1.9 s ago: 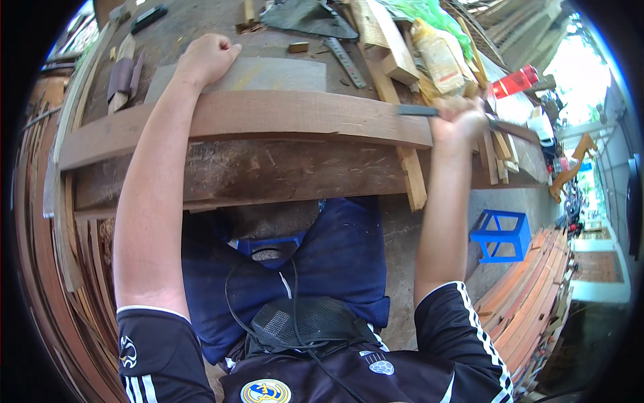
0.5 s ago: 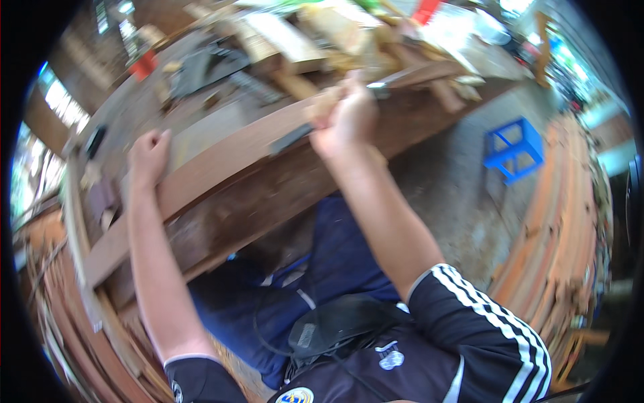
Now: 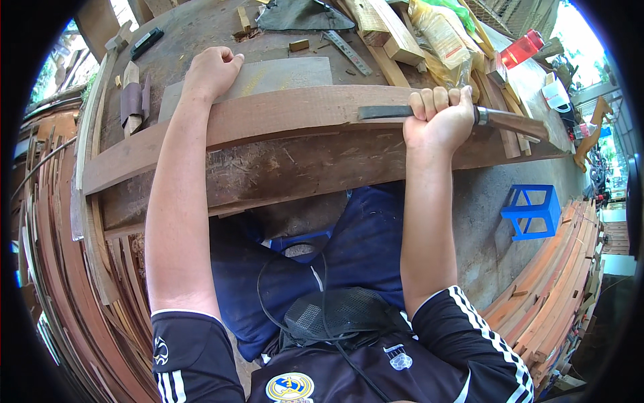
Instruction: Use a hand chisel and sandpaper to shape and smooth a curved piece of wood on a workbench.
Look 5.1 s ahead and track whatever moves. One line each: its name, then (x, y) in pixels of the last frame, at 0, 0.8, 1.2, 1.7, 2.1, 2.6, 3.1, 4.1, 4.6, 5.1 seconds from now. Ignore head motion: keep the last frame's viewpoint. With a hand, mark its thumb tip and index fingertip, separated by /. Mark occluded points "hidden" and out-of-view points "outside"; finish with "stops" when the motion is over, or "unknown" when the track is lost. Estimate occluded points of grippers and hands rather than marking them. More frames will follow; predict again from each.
chisel with wooden handle: (458, 115) (477, 120) (441, 97) (422, 80) (430, 86) (460, 88) (475, 97) (485, 121) (479, 114) (442, 100)
right hand: (473, 90)/(458, 103) (493, 96)/(479, 110) (459, 70)/(437, 87) (430, 53)/(411, 69) (439, 60)/(424, 75) (466, 66)/(453, 82) (486, 81)/(474, 91) (497, 104)/(485, 114) (488, 91)/(474, 107) (457, 72)/(436, 90)

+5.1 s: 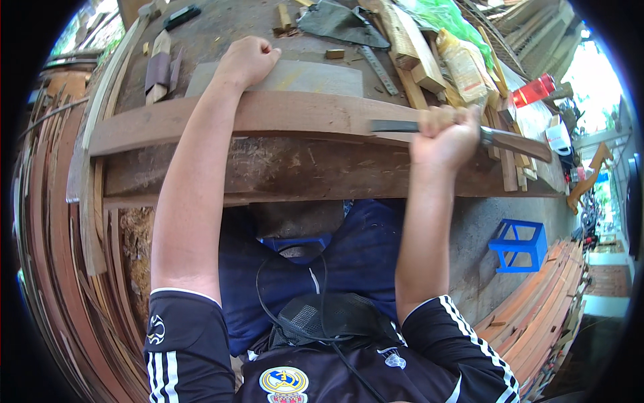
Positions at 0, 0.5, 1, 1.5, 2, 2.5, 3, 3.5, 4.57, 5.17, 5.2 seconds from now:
chisel with wooden handle: (463, 132) (440, 130) (421, 113) (434, 108) (416, 107) (456, 117) (474, 129) (469, 122) (465, 138) (475, 149) (471, 146)
left hand: (278, 50)/(264, 58) (280, 53)/(271, 57) (277, 53)/(267, 59) (281, 51)/(270, 58) (282, 51)/(272, 56) (286, 47)/(278, 50) (285, 44)/(272, 45) (279, 34)/(267, 35) (280, 39)/(267, 41) (283, 38)/(268, 38) (286, 38)/(271, 38)
right hand: (480, 109)/(461, 123) (457, 103)/(434, 122) (432, 86)/(410, 105) (450, 86)/(425, 98) (433, 84)/(409, 101) (471, 97)/(453, 110) (491, 111)/(477, 124) (479, 98)/(473, 117) (490, 121)/(474, 134) (495, 127)/(479, 145) (496, 129)/(481, 146)

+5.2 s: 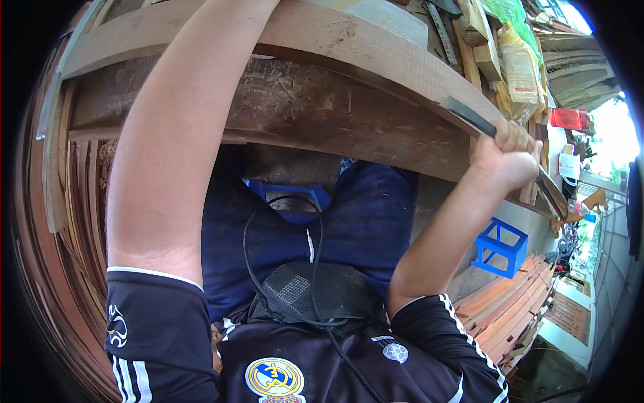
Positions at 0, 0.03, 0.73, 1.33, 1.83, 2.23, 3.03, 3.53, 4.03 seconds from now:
chisel with wooden handle: (515, 150) (511, 146) (492, 120) (498, 123) (477, 101) (486, 93) (500, 123) (499, 121) (502, 117)
right hand: (540, 137)/(523, 150) (539, 139)/(524, 151) (524, 108)/(501, 116) (528, 113)/(506, 118) (513, 88)/(485, 98) (515, 77)/(494, 88) (530, 120)/(513, 128) (528, 114)/(510, 124) (531, 113)/(512, 116)

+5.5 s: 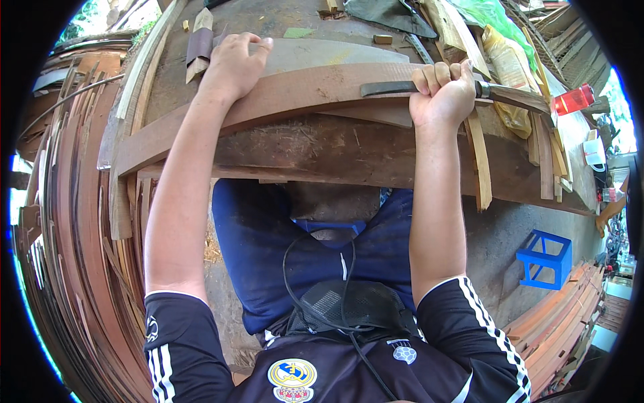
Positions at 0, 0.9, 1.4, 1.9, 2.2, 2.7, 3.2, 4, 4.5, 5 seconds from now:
chisel with wooden handle: (459, 88) (476, 100) (461, 97) (431, 81) (463, 91) (445, 76) (493, 93) (411, 50) (383, 56) (394, 76)
left hand: (268, 41)/(252, 38) (270, 25)/(263, 35) (277, 28)/(267, 41) (270, 33)/(261, 44) (281, 29)/(269, 41) (275, 28)/(264, 38) (278, 24)/(266, 36) (270, 27)/(259, 39) stops
right hand: (471, 63)/(455, 81) (499, 74)/(483, 91) (479, 69)/(461, 93) (453, 50)/(416, 78) (470, 67)/(453, 78) (453, 55)/(432, 69) (498, 70)/(490, 83) (426, 22)/(413, 39) (387, 28)/(377, 50) (404, 42)/(393, 74)

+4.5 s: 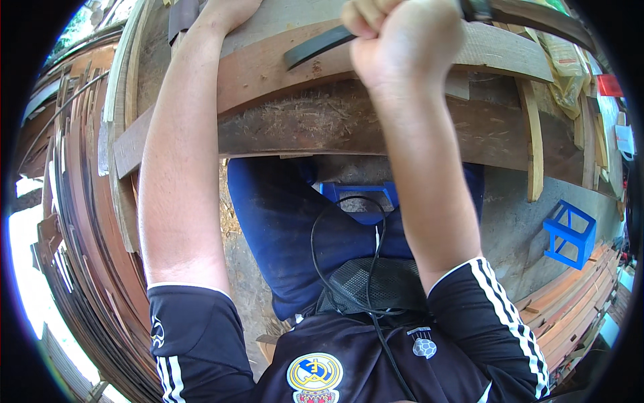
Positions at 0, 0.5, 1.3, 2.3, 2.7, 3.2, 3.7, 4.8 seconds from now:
chisel with wooden handle: (438, 10) (457, 38) (527, 64) (515, 37) outside outside outside (511, 63)
right hand: outside/(432, 2) outside/(459, 37) (547, 40)/(536, 58) (532, 14)/(517, 33) outside outside outside (537, 44)/(523, 63)

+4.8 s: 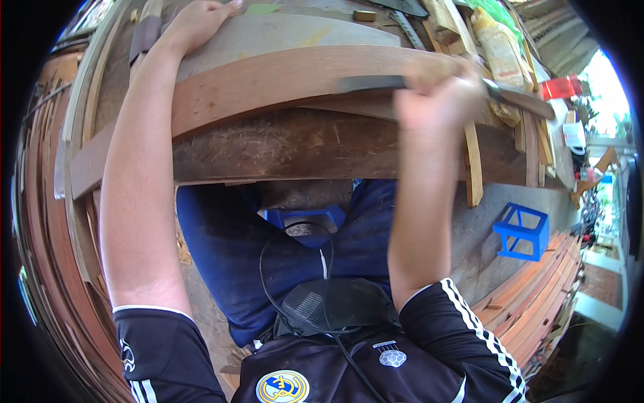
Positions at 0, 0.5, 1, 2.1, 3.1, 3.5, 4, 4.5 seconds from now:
chisel with wooden handle: (453, 85) (475, 94) (467, 91) (476, 216) (388, 208) (390, 208) (405, 212) (445, 249)
curved piece of wood: (264, 81) (264, 81) (264, 81) (264, 81) (402, 67) (505, 104) (468, 97) (469, 101)
left hand: (250, 5)/(233, 21) outside/(243, 16) outside/(240, 4) (241, 5)/(221, 22) (312, 91)/(327, 42) (495, 120)/(500, 85) (511, 125)/(510, 84) (339, 78)/(343, 22)
right hand: (481, 63)/(464, 83) (499, 73)/(485, 90) (485, 66)/(471, 87) (456, 188)/(452, 215) (394, 205)/(390, 209) (395, 204)/(393, 212) (405, 203)/(404, 216) (436, 222)/(433, 240)

